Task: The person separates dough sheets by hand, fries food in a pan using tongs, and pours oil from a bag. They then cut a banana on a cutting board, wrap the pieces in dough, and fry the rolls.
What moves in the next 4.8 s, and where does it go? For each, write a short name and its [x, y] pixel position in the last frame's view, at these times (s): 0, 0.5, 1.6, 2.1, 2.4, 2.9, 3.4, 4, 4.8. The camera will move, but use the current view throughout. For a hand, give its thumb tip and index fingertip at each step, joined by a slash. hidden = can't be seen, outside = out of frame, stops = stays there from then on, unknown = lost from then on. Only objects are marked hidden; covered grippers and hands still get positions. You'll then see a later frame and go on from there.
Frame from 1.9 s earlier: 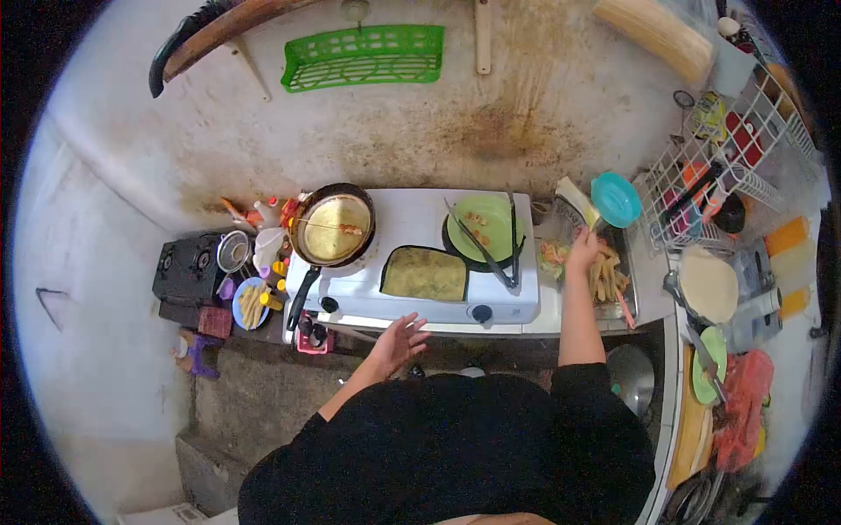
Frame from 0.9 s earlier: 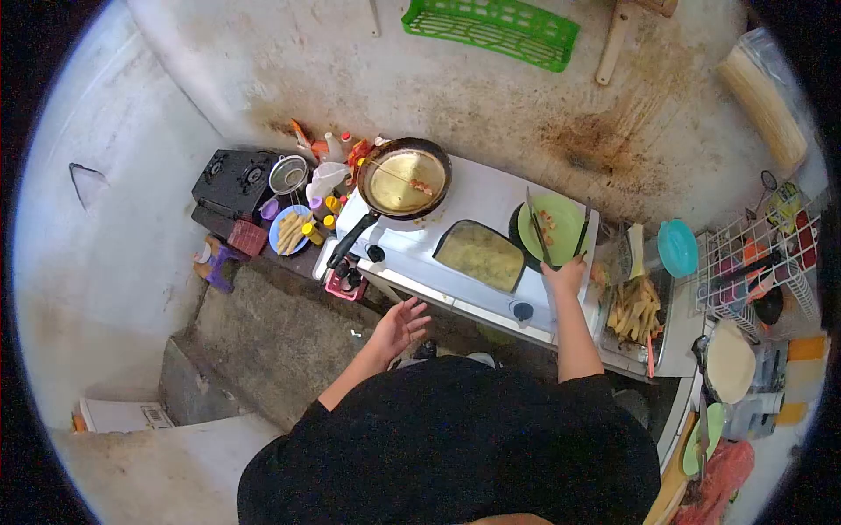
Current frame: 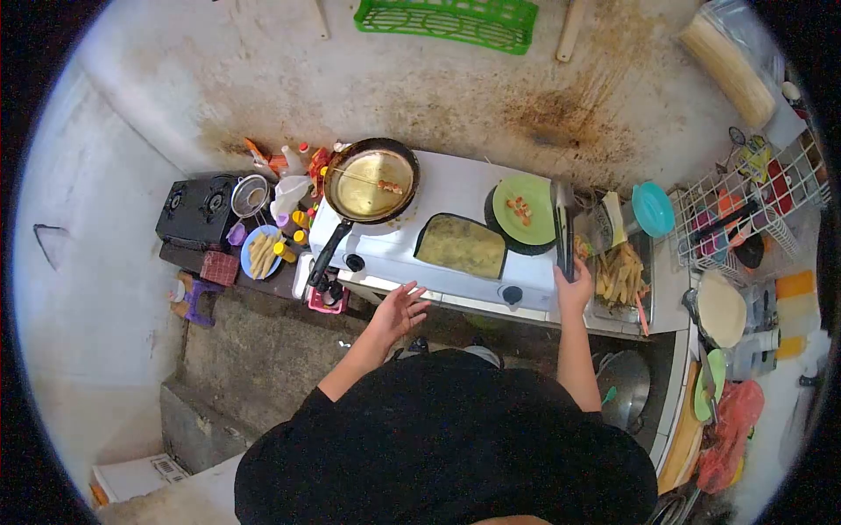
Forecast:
black metal tongs: [564, 234] [552, 223] [397, 190] [394, 187] [388, 195] [389, 183] [398, 221] [413, 227] [465, 189]
food skewer: [380, 184] [380, 184] [380, 184] [373, 183] [372, 184] [376, 157] [383, 182] [391, 178] [444, 124]
left hand: [401, 286]/[417, 284] [368, 288]/[383, 283] [325, 296]/[342, 289] [302, 314]/[318, 305] [309, 307]/[324, 299] [306, 317]/[321, 308] [315, 313]/[331, 306] [314, 313]/[330, 306] [331, 304]/[347, 299]
right hand: [557, 268]/[576, 261] [542, 252]/[556, 251] [431, 207]/[441, 189] [423, 207]/[435, 189] [420, 214]/[430, 201] [416, 211]/[431, 197] [424, 252]/[437, 234] [438, 261]/[452, 244] [471, 234]/[488, 227]

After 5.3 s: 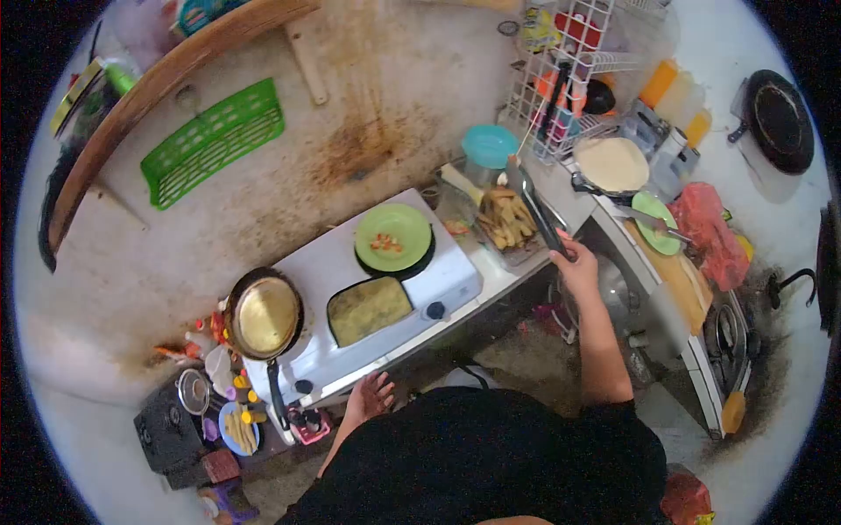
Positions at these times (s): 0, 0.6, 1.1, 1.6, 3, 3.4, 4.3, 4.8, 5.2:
black metal tongs: [537, 210] [500, 216] [500, 219] [484, 247] [403, 243] stops
food skewer: [518, 154] [478, 174] hidden hidden hidden hidden hidden hidden hidden
rolled dough wrap: [696, 283] [696, 283] [696, 283] [696, 283] [690, 268] [681, 276] [510, 327] [338, 345] [264, 329]
left hand: [364, 376]/[377, 372] [401, 355]/[411, 353] [393, 357]/[403, 353] [373, 371]/[385, 366] [502, 298]/[507, 298] [550, 300]/[552, 301] [497, 310]/[500, 307] [307, 386]/[292, 378] [307, 433]/[295, 420]
right hand: [553, 254]/[563, 243] [523, 237]/[528, 230] [525, 242]/[530, 234] [494, 284]/[511, 266] [692, 273]/[699, 267] [687, 289]/[691, 282] [516, 326]/[510, 317] [338, 350]/[335, 342] [259, 326]/[259, 325]

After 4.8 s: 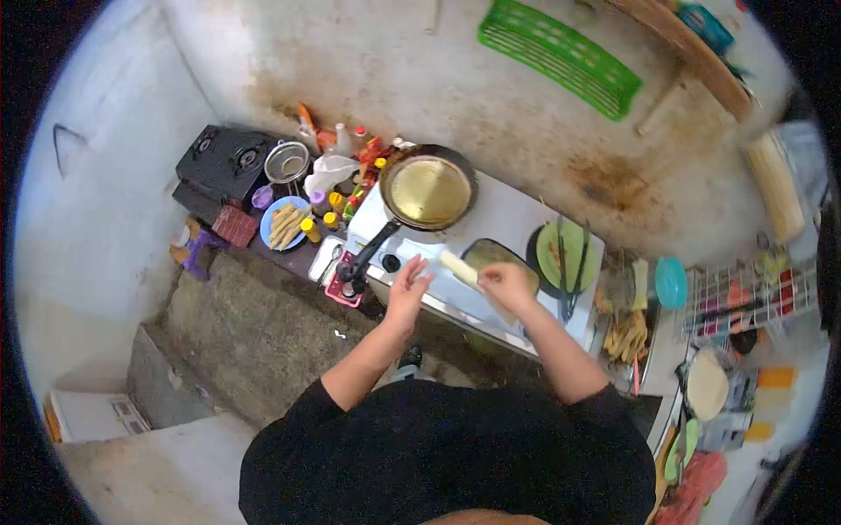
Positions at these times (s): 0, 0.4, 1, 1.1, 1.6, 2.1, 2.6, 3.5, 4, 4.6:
rolled dough wrap: [473, 278] [420, 197] [425, 200] [425, 200] [425, 200] [425, 200] hidden hidden hidden hidden
large kitchen knife: [681, 446] [681, 446] [681, 446] [681, 446] [681, 446] [681, 446] [679, 445] [659, 513] outside outside
banana piece: [678, 455] [678, 455] [678, 455] [678, 455] [678, 455] [678, 455] [678, 455] [678, 455] [680, 458] [669, 494]
left hand: [427, 278]/[418, 258] [378, 304]/[377, 284] [396, 338]/[410, 338] [415, 338]/[429, 341] [567, 404]/[577, 417] [640, 439]/[641, 444] [680, 408]/[680, 412] [697, 440]/[699, 439] [676, 464]/[685, 449] [668, 499]/[672, 490]
right hand: [479, 284]/[481, 276] [426, 192]/[425, 192] [640, 209]/[648, 205] [657, 252]/[661, 247] [690, 465]/[691, 462] [641, 523]/[640, 521] [680, 477]/[688, 471] outside outside outside

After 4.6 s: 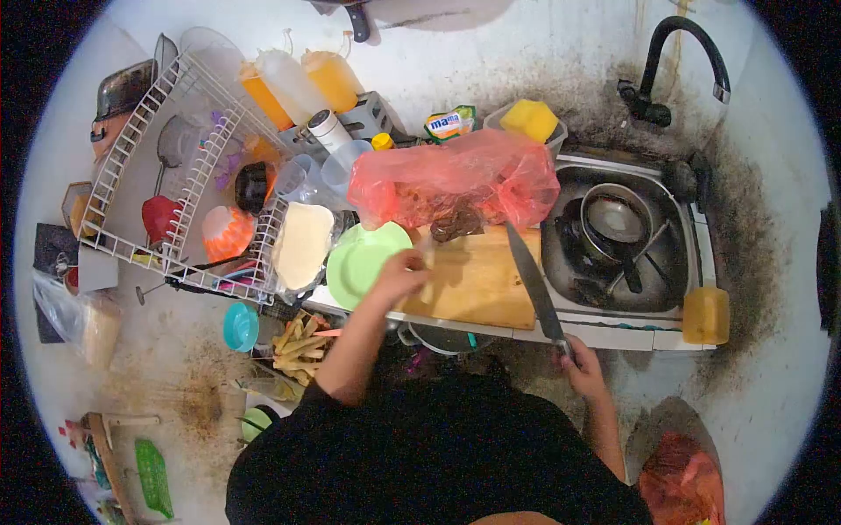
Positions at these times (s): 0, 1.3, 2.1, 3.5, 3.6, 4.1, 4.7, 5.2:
large kitchen knife: [537, 290] [485, 299] [483, 298] [482, 306] [478, 299] [404, 283] [385, 270] [387, 273]
banana piece: [428, 266] [461, 278] [459, 276] [448, 271] [451, 274] [371, 266] [346, 275] [358, 275]
left hand: [430, 275]/[423, 259] [465, 294]/[455, 257] [464, 291]/[456, 257] [448, 273]/[439, 255] [454, 282]/[445, 264] [380, 273]/[377, 264] [334, 258]/[350, 262] [346, 260]/[362, 266]
right hand: [559, 358]/[559, 338] [498, 365]/[503, 332] [493, 367]/[499, 327] [486, 357]/[491, 348] [482, 357]/[490, 343] [431, 337]/[439, 319] [412, 314]/[403, 289] [414, 311]/[413, 284]

